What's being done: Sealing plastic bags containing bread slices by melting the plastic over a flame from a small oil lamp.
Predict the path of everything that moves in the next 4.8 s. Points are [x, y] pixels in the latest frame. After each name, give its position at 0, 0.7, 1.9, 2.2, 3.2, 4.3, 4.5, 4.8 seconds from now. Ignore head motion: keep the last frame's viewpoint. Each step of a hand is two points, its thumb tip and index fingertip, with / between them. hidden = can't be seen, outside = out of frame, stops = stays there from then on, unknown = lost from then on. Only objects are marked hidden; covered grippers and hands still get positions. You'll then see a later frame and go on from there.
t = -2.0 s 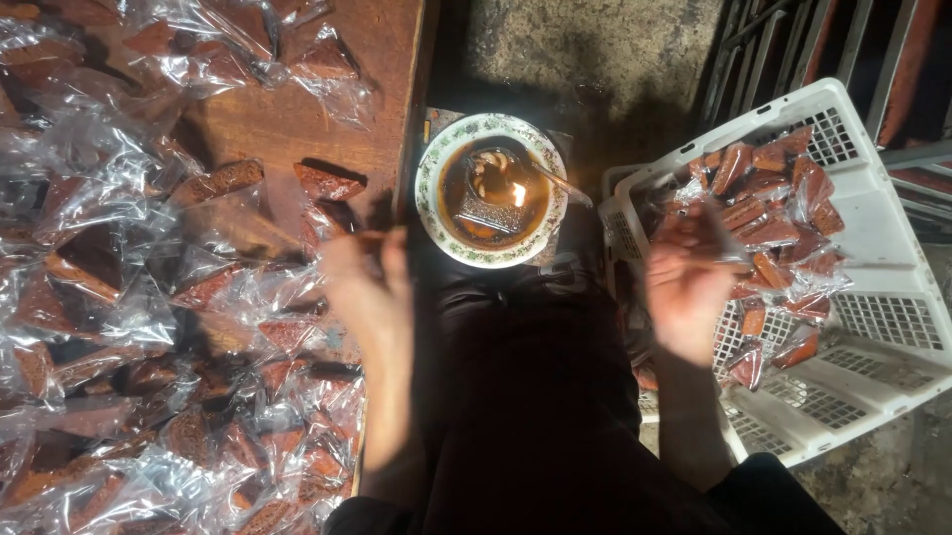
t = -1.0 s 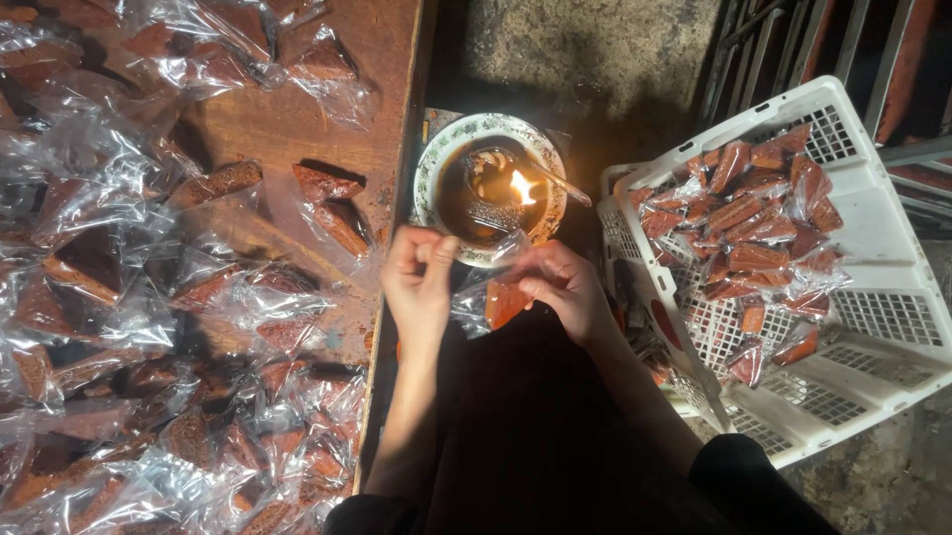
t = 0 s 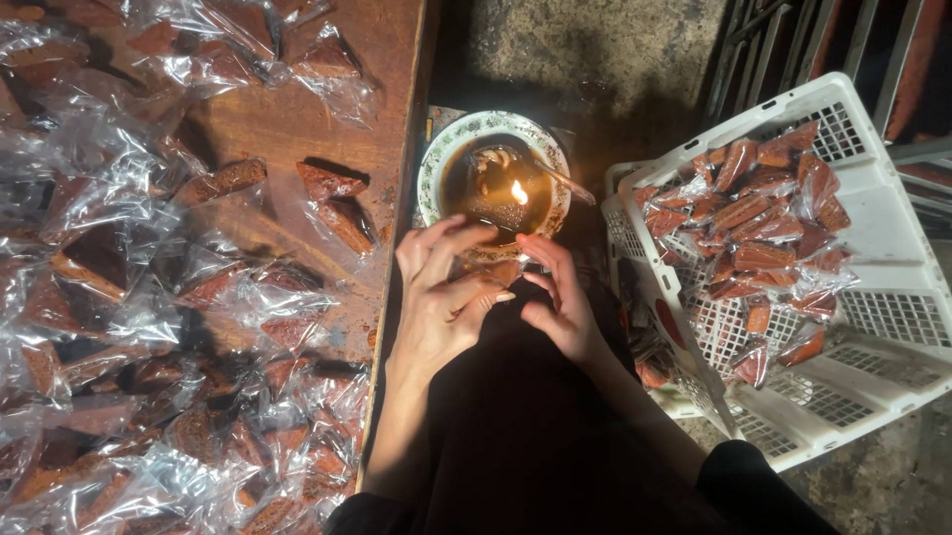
bagged bread slice: [494, 267] [522, 297] [515, 281] [529, 267] [543, 284] [690, 197] stops
bagged bread slice: [344, 227] [344, 227] [344, 227] [344, 227] [344, 227] [512, 262] [525, 257] [529, 255]
left hand: [512, 286]/[502, 291] [513, 320]/[515, 305] [508, 278]/[494, 301] [516, 254]/[510, 242] [550, 298]/[527, 309] [479, 254]/[503, 210] [526, 272]/[515, 215] [524, 268]/[528, 220]
right hand: [517, 312]/[533, 237] [532, 267]/[539, 273] [515, 290]/[524, 258] [527, 287]/[519, 253] [553, 267]/[552, 258] [535, 260]/[534, 245] [546, 256]/[543, 258] [534, 254]/[540, 234]

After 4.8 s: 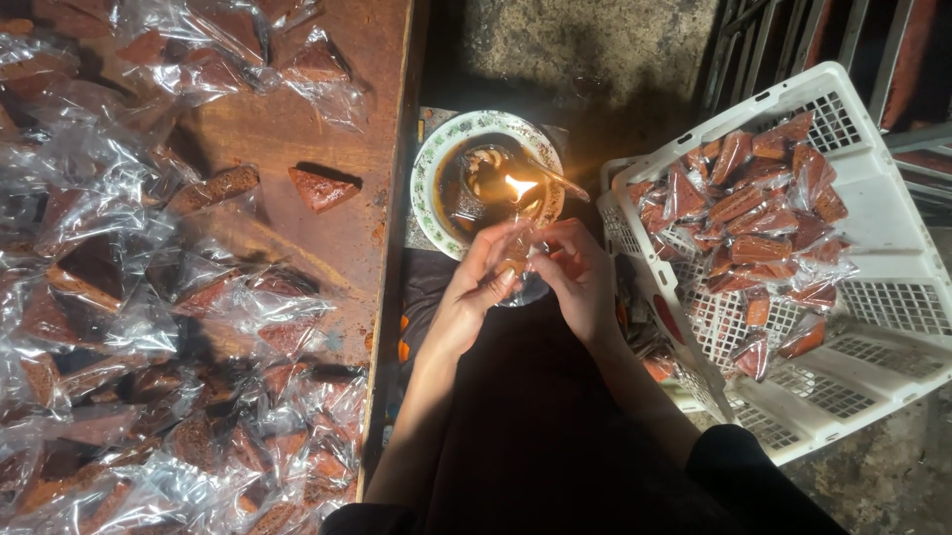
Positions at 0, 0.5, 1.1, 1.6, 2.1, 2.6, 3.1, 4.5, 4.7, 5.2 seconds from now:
bagged bread slice: [518, 256] [510, 252] [517, 264] [543, 248] [536, 260] [549, 240] [543, 243] [555, 273] [552, 271] [517, 293]
left hand: [516, 268]/[519, 220] [469, 247]/[504, 218] [526, 268]/[494, 226] [537, 274]/[495, 231] [546, 285]/[529, 231] [538, 269]/[535, 269] [559, 270]/[532, 235] [552, 308]/[554, 305] [540, 276]/[540, 275] [487, 251]/[467, 256]
right hand: [526, 253]/[532, 234] [556, 240]/[560, 244] [564, 263]/[546, 227] [560, 258]/[575, 207] [547, 266]/[588, 193] [577, 226]/[574, 216] [574, 238]/[584, 235] [568, 254]/[551, 239] [553, 281]/[563, 223] [527, 286]/[542, 286]

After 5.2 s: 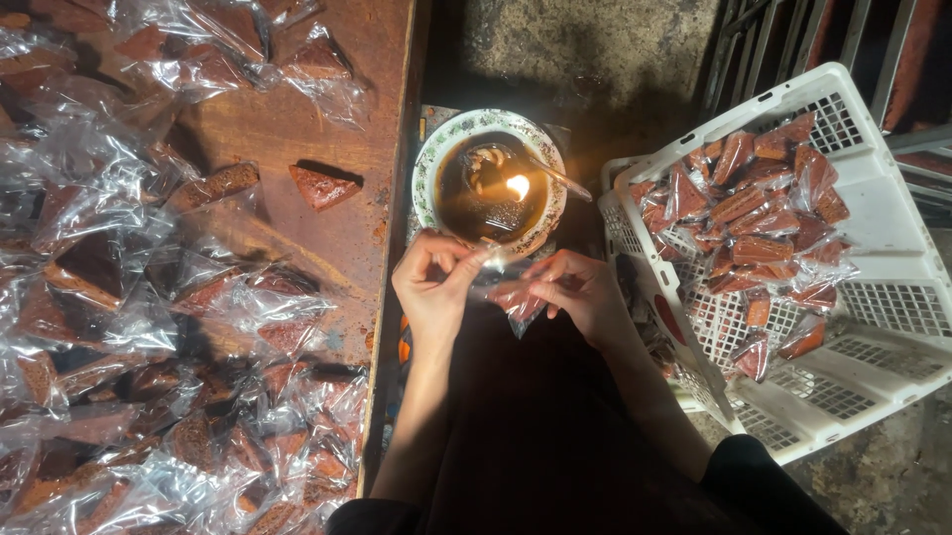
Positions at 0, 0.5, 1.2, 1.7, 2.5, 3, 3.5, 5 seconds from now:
bagged bread slice: [519, 294] [556, 246] [519, 274] [521, 263] [583, 281] [837, 261] [826, 309] [826, 309]
bagged bread slice: [284, 334] [284, 334] [284, 334] [284, 334] [284, 334] [289, 321] [294, 307] [533, 253]
bagged bread slice: [278, 282] [278, 282] [278, 282] [278, 282] [278, 282] [289, 292] [333, 249] [318, 234]
left hand: [489, 251]/[469, 256] [512, 263]/[500, 272] [492, 254]/[471, 261] [526, 219]/[535, 224] [524, 272]/[505, 281] [281, 300]/[289, 295] [297, 252]/[296, 253] [464, 248]/[468, 250]
right hand: [529, 287]/[543, 287] [560, 248]/[578, 247] [515, 296]/[521, 258] [557, 271]/[517, 275] [587, 253]/[586, 252] [760, 241]/[718, 217] [593, 246]/[562, 247] [557, 248]/[568, 252]

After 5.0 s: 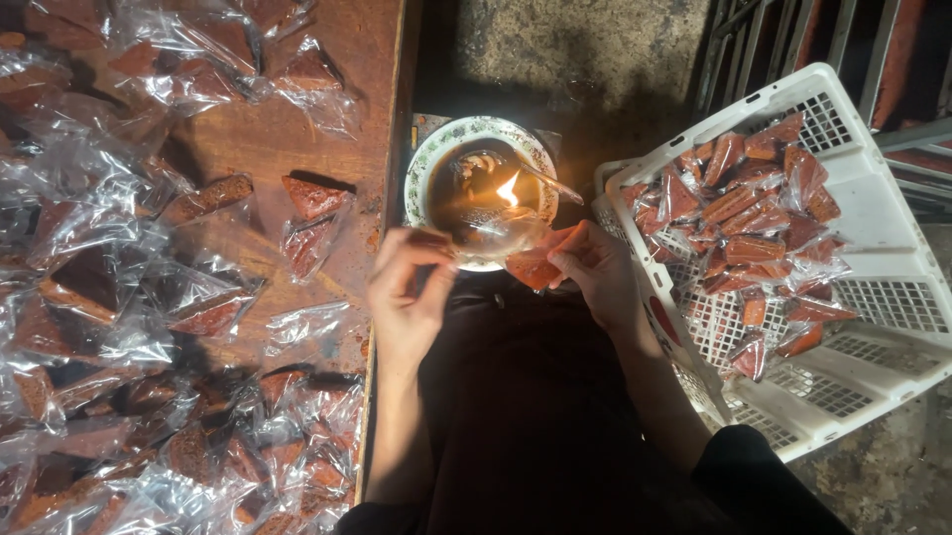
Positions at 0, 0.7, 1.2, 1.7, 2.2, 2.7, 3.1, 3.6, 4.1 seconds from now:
bagged bread slice: [521, 259] [522, 276] [513, 269] [516, 260] [536, 286] [684, 199] hidden hidden hidden
bagged bread slice: [311, 244] [311, 244] [311, 244] [311, 244] [311, 244] [304, 236] [492, 264] [510, 256] [514, 259]
left hand: [454, 255]/[457, 257] [500, 276]/[505, 296] [479, 248]/[471, 244] [513, 223]/[517, 237] [545, 285]/[519, 305] [312, 239]/[318, 243] [481, 257]/[489, 270] [495, 278]/[494, 297] [488, 270]/[472, 279]
right hand: [548, 253]/[560, 257] [549, 253]/[561, 261] [511, 294]/[511, 270] [544, 273]/[519, 276] [557, 271]/[556, 263] [736, 236]/[699, 218] [502, 280]/[496, 241] [528, 251]/[525, 254] [539, 250]/[549, 257]

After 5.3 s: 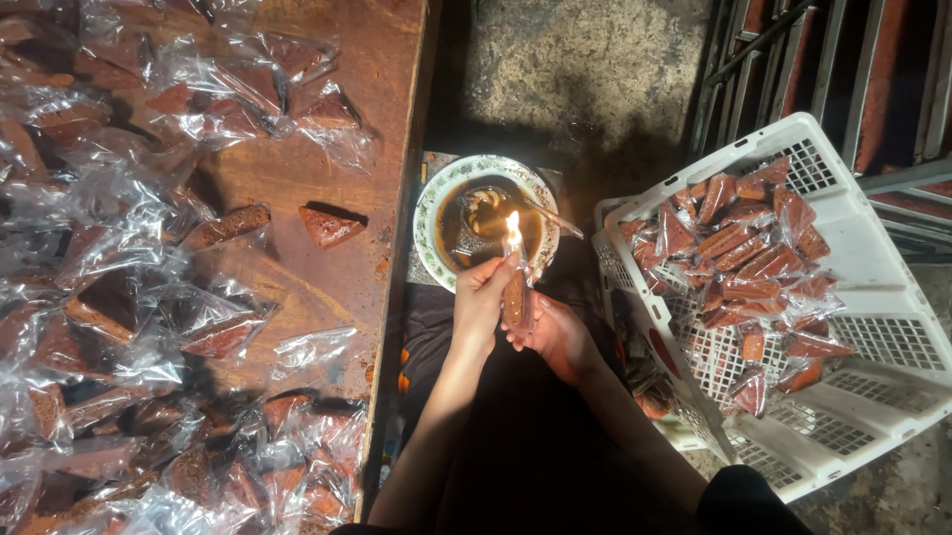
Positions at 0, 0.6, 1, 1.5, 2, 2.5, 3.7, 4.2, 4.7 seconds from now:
bagged bread slice: [516, 294] [536, 321] [691, 246] [703, 198] stops
bagged bread slice: [223, 334] [223, 334] [224, 331] [273, 279] [506, 273] [526, 300] [517, 295] [549, 290] [688, 243]
left hand: [515, 261]/[521, 282] [553, 321]/[534, 342] [303, 273]/[274, 280] [313, 270]/[302, 277] [508, 298]/[445, 244] [511, 314]/[512, 306] [517, 262]/[523, 283] [548, 299]/[538, 307] [298, 227]/[268, 247]
right hand: [538, 298]/[518, 306] [546, 296]/[543, 286] [740, 261]/[695, 242] [614, 277]/[568, 263] [521, 293]/[522, 256] [531, 309]/[547, 284] [549, 289]/[520, 300] [562, 288]/[552, 275] [720, 257]/[684, 234]

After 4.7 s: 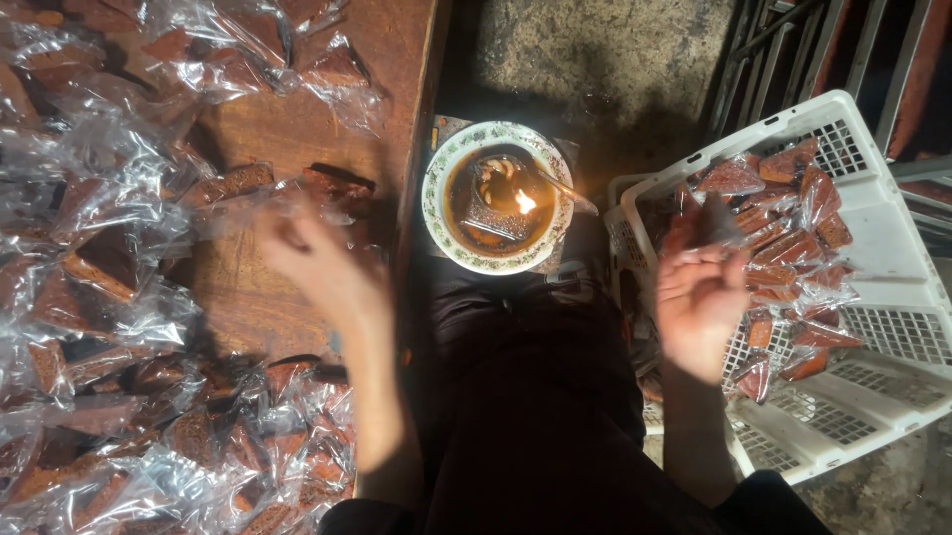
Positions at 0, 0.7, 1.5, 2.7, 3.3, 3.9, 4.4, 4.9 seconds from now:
bagged bread slice: [295, 213] [517, 270] [535, 271] [538, 261] [706, 227] [722, 211] stops
empty clear plastic bag: [359, 282] [359, 282] [359, 282] [359, 282] [357, 261] [469, 266] [523, 277] [520, 261]
left hand: [304, 189]/[272, 208] [497, 258]/[473, 258] [497, 272]/[503, 298] [535, 240]/[530, 245] [377, 253]/[342, 253] [456, 241]/[448, 241] [525, 281]/[514, 273] [498, 261]/[496, 259]
right hand: [744, 239]/[709, 214] [546, 266]/[551, 258] [569, 251]/[575, 261] [562, 274]/[552, 258] [768, 275]/[726, 229] [528, 305]/[518, 252] [536, 269]/[552, 290] [547, 273]/[565, 273]

